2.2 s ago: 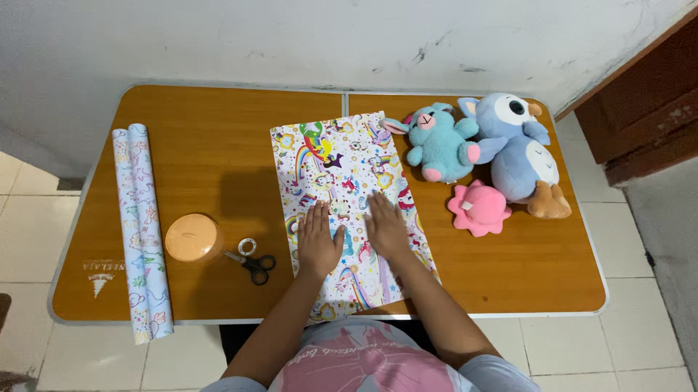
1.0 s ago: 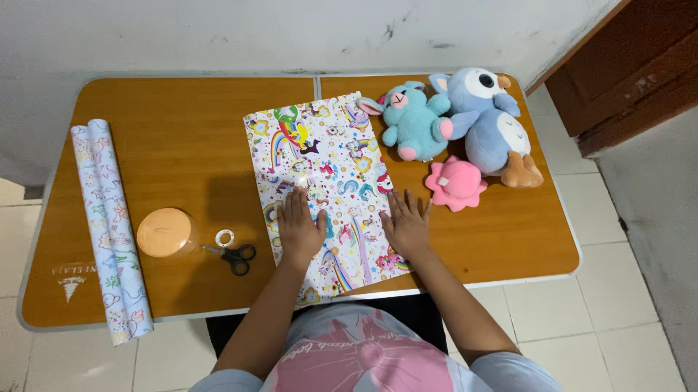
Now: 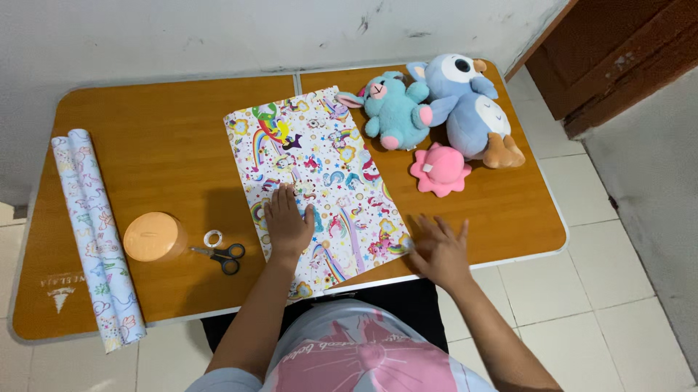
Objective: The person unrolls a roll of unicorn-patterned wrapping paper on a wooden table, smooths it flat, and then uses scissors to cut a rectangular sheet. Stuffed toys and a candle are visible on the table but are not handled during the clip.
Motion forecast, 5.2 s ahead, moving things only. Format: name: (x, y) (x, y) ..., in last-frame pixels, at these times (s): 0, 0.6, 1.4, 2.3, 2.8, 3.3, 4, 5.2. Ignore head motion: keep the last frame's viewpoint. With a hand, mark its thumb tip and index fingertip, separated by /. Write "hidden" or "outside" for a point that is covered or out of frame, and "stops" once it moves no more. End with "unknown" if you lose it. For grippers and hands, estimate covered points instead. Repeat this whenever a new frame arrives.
teal plush bunny: (396, 111) (396, 111) (396, 111) (396, 111) (396, 111) (396, 111) (396, 111) (343, 167)
left hand: (309, 206)/(286, 186) (309, 208)/(288, 186) (327, 201)/(303, 177) (332, 190)/(311, 162) (332, 190)/(314, 149) (331, 190)/(312, 149) (334, 188)/(315, 155) (244, 205)/(252, 198)
right hand: (408, 249)/(410, 236) (349, 185)/(356, 164) (332, 156)/(331, 135) (323, 118)/(344, 89) (324, 117)/(344, 87) (333, 129)/(349, 109) (357, 184)/(371, 166) (381, 153)/(383, 141)

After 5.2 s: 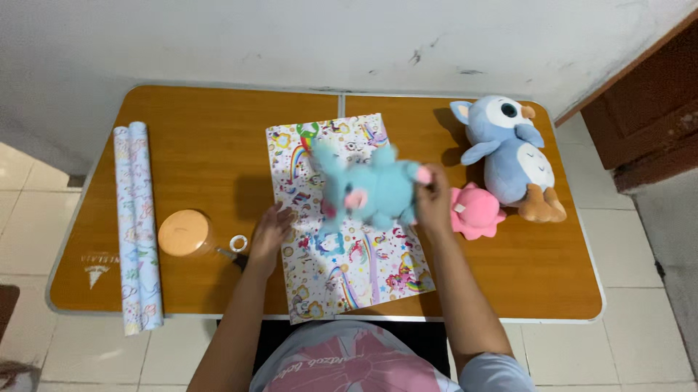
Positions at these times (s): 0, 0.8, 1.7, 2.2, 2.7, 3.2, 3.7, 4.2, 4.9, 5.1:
teal plush bunny: (374, 193) (354, 219) (427, 168) stops
blue plush owl: (513, 154) (513, 154) (513, 154) (511, 146) (376, 198) (354, 225) (355, 223) (357, 224) (500, 154) (492, 151)
left hand: (272, 214)/(280, 208) (326, 270)/(317, 199) (399, 234)/(385, 196) (392, 241)/(389, 220) (293, 194)/(302, 178) (286, 212)/(281, 206) (297, 214)/(290, 203) (304, 210)/(293, 199) (344, 230)/(317, 203) (371, 269)/(354, 233)
right hand: (415, 182)/(418, 171) (383, 200)/(388, 182) (476, 197)/(498, 199) (553, 193)/(553, 181) (492, 201)/(487, 193) (409, 219)/(431, 197) (462, 202)/(430, 187) (400, 225)/(409, 212) (495, 193)/(512, 189) (495, 184)/(505, 185)

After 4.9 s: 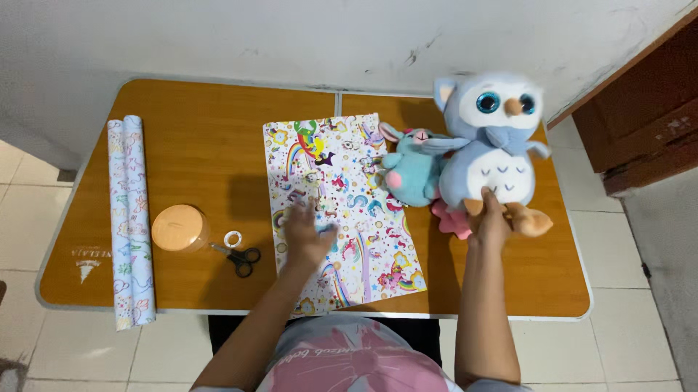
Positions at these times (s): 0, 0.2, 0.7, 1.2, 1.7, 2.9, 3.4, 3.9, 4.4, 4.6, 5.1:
unicorn-patterned wrapping paper sheet: (338, 207) (339, 205) (311, 185) (299, 184) (307, 183) stops
black-handled scissors: (239, 257) (239, 257) (239, 257) (239, 257) (257, 254) (402, 230) (409, 218) (408, 271) (400, 271) stops
left hand: (338, 224)/(311, 197) (365, 263)/(348, 227) (337, 244)/(324, 209) (316, 232)/(304, 202) (239, 232)/(238, 221) (353, 248)/(347, 223) (380, 243)/(391, 256) (372, 229)/(381, 227) stops
right hand: (486, 188)/(502, 185) (486, 179)/(496, 181) (369, 239)/(380, 217) (340, 238)/(343, 222) (263, 261)/(266, 251) (386, 236)/(394, 235) (392, 226)/(399, 223) (413, 277)/(406, 296) (408, 270)/(399, 299) (410, 266)/(399, 295) (412, 264)/(399, 296)

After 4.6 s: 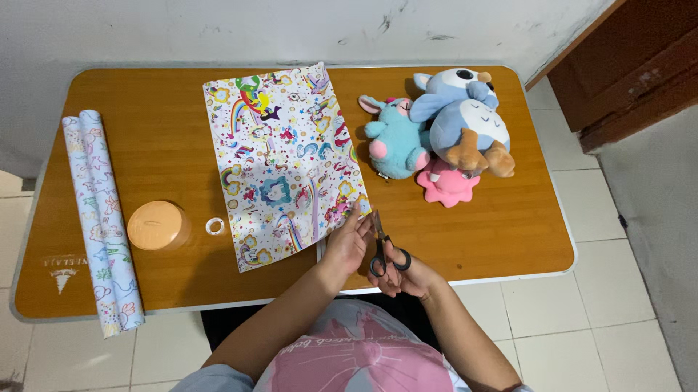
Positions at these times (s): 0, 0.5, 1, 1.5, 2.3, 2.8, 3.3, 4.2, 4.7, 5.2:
black-handled scissors: (385, 245) (386, 244) (385, 240) (380, 239) (378, 245) (377, 244) (376, 248) (373, 244) (384, 261) (375, 177)
left hand: (355, 207)/(364, 205) (356, 208)/(363, 204) (355, 208)/(364, 203) (359, 212)/(369, 214) (360, 220)/(367, 222) (361, 219)/(366, 223) (361, 220)/(366, 223) (359, 222)/(367, 228) (284, 230)/(296, 225) (296, 224)/(294, 219)
right hand: (394, 243)/(385, 273) (395, 241)/(385, 273) (396, 235)/(383, 266) (396, 229)/(375, 262) (390, 235)/(376, 265) (391, 236)/(377, 266) (388, 237)/(377, 267) (387, 233)/(370, 264) (398, 255)/(389, 285) (348, 184)/(362, 158)

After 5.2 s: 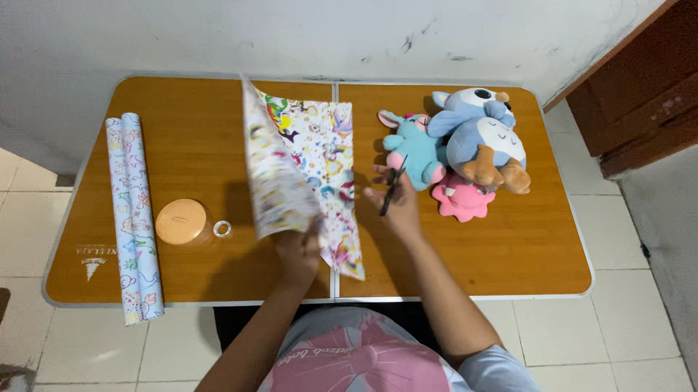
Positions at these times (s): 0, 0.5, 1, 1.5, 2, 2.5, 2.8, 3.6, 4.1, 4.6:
unicorn-patterned wrapping paper sheet: (303, 180) (347, 179) (353, 183) (349, 164) (353, 150) (364, 160) (364, 161) (335, 166) (306, 158) (305, 164)
black-handled scissors: (393, 187) (401, 201) (386, 213) (477, 202) (494, 206) (495, 213) (436, 256) (394, 230) (382, 220) (404, 207)
left hand: (314, 229)/(312, 224) (372, 242)/(371, 229) (371, 251)/(368, 237) (265, 222)/(256, 216) (253, 230)/(252, 228) (258, 234)/(263, 234) (318, 247)/(325, 243) (346, 245)/(354, 242) (339, 240)/(344, 235) (363, 247)/(363, 240)
right hand: (367, 192)/(381, 169) (371, 212)/(396, 182) (367, 228)/(396, 198) (459, 200)/(488, 195) (478, 210)/(502, 208) (477, 208)/(510, 206) (416, 251)/(431, 244) (365, 233)/(373, 218) (363, 225)/(384, 233) (391, 210)/(406, 209)

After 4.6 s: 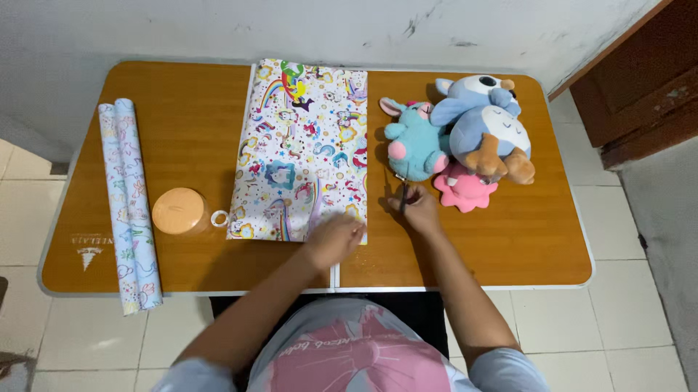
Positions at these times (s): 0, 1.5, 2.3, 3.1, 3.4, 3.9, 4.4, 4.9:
unicorn-patterned wrapping paper sheet: (302, 152) (306, 154) (307, 152) (301, 161) (301, 177) stops
black-handled scissors: (404, 196) (387, 209) (387, 235) (382, 208) (382, 223) (376, 204) (364, 171) (361, 156)
left hand: (362, 237)/(361, 230) (355, 263)/(362, 250) (358, 241)/(365, 231) (365, 255)/(369, 234) (367, 240)/(369, 220) (369, 242)/(368, 224) (368, 241)/(371, 222) (362, 204)/(364, 196)
right hand: (391, 200)/(406, 198) (378, 222)/(369, 209) (378, 246)/(368, 223) (368, 215)/(369, 193) (369, 232)/(371, 206) (365, 206)/(367, 183) (355, 177)/(364, 157) (353, 160)/(360, 144)

